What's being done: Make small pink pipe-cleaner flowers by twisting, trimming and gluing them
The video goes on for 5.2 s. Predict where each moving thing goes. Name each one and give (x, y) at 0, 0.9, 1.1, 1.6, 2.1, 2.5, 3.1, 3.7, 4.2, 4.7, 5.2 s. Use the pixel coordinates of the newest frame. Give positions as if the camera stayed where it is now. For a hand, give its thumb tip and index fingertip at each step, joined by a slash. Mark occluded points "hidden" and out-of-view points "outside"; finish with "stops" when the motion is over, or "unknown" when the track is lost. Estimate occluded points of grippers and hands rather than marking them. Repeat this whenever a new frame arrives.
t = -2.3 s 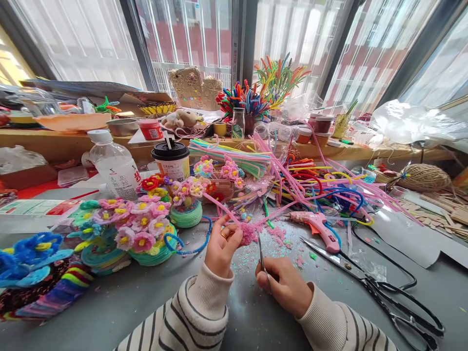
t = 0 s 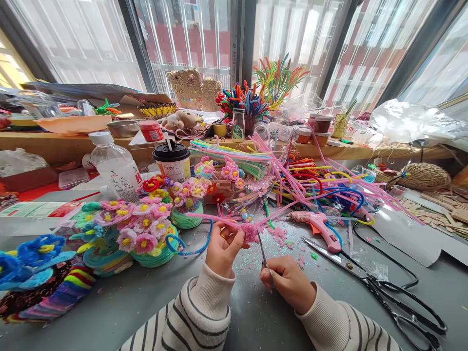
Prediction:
pink pipe-cleaner flower with stem: (249, 232) (248, 234) (243, 232) (242, 231) (244, 234) (245, 234) (264, 250) (263, 255) stops
small silver scissors: (264, 258) (277, 243) (284, 243) (295, 236) (298, 240) (291, 238) (283, 235) stops
left hand: (245, 232)/(232, 226) (246, 230)/(238, 221) (241, 228)/(233, 220) (240, 227)/(228, 221) (243, 230)/(230, 221) (245, 231)/(237, 223) (264, 245)/(253, 233) (266, 247)/(251, 231) (266, 249)/(252, 233) stops
right hand: (259, 269)/(271, 293) (269, 254)/(282, 258) (279, 249)/(290, 258) (285, 242)/(294, 253) (293, 245)/(305, 262) (295, 242)/(295, 240) (270, 250)/(268, 255) (273, 261)/(266, 258) (272, 264)/(265, 261) stops

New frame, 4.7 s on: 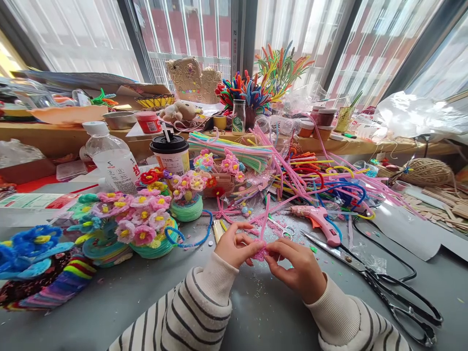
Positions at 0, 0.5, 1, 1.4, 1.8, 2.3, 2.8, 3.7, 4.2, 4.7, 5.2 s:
right hand: (270, 257)/(265, 256) (270, 256)/(266, 257) (270, 254)/(265, 256) (269, 255)/(265, 257) (270, 254)/(265, 256) (270, 254)/(266, 256) (275, 249)/(268, 244) (275, 251)/(270, 247) (270, 250)/(267, 248) (270, 250)/(266, 252) (270, 251)/(267, 255)

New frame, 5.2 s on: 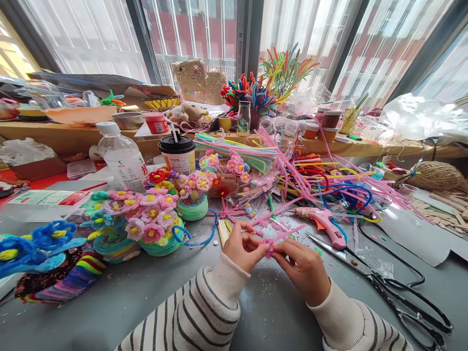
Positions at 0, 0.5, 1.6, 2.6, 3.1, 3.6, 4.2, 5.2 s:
pink pipe-cleaner flower with stem: (269, 248) (269, 247) (268, 241) (266, 239) (265, 243) (265, 243) (265, 235) (265, 240)
left hand: (271, 245)/(252, 234) (272, 244)/(251, 234) (273, 242)/(253, 228) (266, 236)/(251, 227) (265, 237)/(249, 228) (267, 238)/(249, 229) (270, 239)/(252, 226) (269, 242)/(253, 223)
right hand: (275, 252)/(272, 255) (275, 251)/(274, 256) (281, 246)/(274, 233) (274, 242)/(269, 239) (274, 246)/(267, 243) (274, 247)/(267, 244) (276, 244)/(271, 242) (277, 248)/(273, 240)

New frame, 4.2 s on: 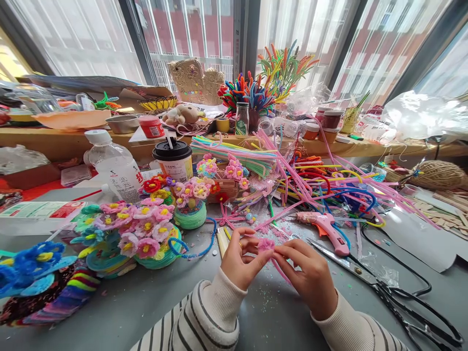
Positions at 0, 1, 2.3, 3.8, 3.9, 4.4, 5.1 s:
pink pipe-cleaner flower with stem: (266, 246) (267, 251) (267, 255) (271, 255) (271, 255) (275, 257) (281, 261)
left hand: (271, 250)/(253, 235) (270, 254)/(253, 233) (269, 251)/(254, 235) (273, 251)/(250, 242) (271, 248)/(253, 241) (277, 258)/(272, 257) (271, 252)/(276, 257)
right hand: (277, 255)/(273, 252) (278, 260)/(275, 251) (277, 262)/(270, 258) (282, 260)/(278, 265) (283, 259)/(280, 268) (288, 262)/(281, 257) (294, 269)/(288, 261)

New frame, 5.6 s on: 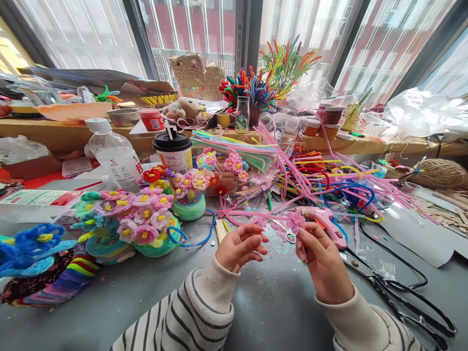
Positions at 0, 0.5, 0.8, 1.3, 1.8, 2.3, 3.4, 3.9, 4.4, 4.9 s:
pink pipe-cleaner flower with stem: (295, 222) (267, 243) (267, 245) (267, 247) (268, 248) (268, 247) (268, 250) (268, 249) (269, 246) (271, 238)
left hand: (259, 236)/(262, 230) (268, 240)/(262, 244) (267, 243)/(261, 251) (268, 244)/(261, 253) (269, 244)/(261, 252) (269, 245)/(261, 244) (272, 246)/(250, 232) (272, 245)/(249, 231) (271, 243)/(250, 229) (262, 228)/(252, 227)
right hand: (302, 231)/(302, 233) (272, 253)/(271, 254) (274, 254)/(269, 250) (273, 255)/(270, 260) (274, 256)/(269, 261) (280, 253)/(269, 238) (279, 255)/(271, 252) (280, 256)/(273, 253) (282, 253)/(274, 243) (286, 249)/(279, 244)

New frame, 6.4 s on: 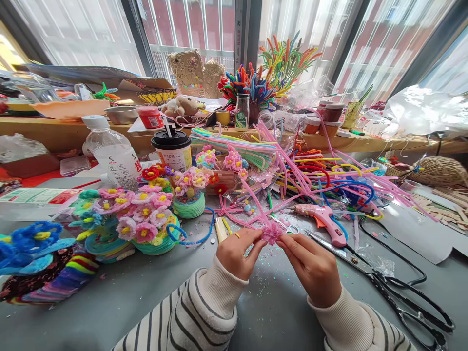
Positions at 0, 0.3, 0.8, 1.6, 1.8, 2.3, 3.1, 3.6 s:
pink pipe-cleaner flower with stem: (271, 232) (272, 233) (271, 234) (268, 239) (267, 241) (266, 242) (266, 241) (266, 236)
left hand: (264, 243)/(270, 234) (266, 244)/(272, 239) (265, 244)/(271, 242) (259, 238)/(264, 233) (261, 240)/(264, 237) (259, 240)/(259, 244) (258, 238)/(261, 238) (270, 243)/(256, 229)
right hand: (285, 246)/(277, 238) (284, 246)/(275, 238) (283, 245)/(276, 238) (282, 246)/(274, 241) (280, 247)/(272, 242) (279, 248)/(272, 245) (279, 247)/(272, 242) (276, 249)/(269, 250)

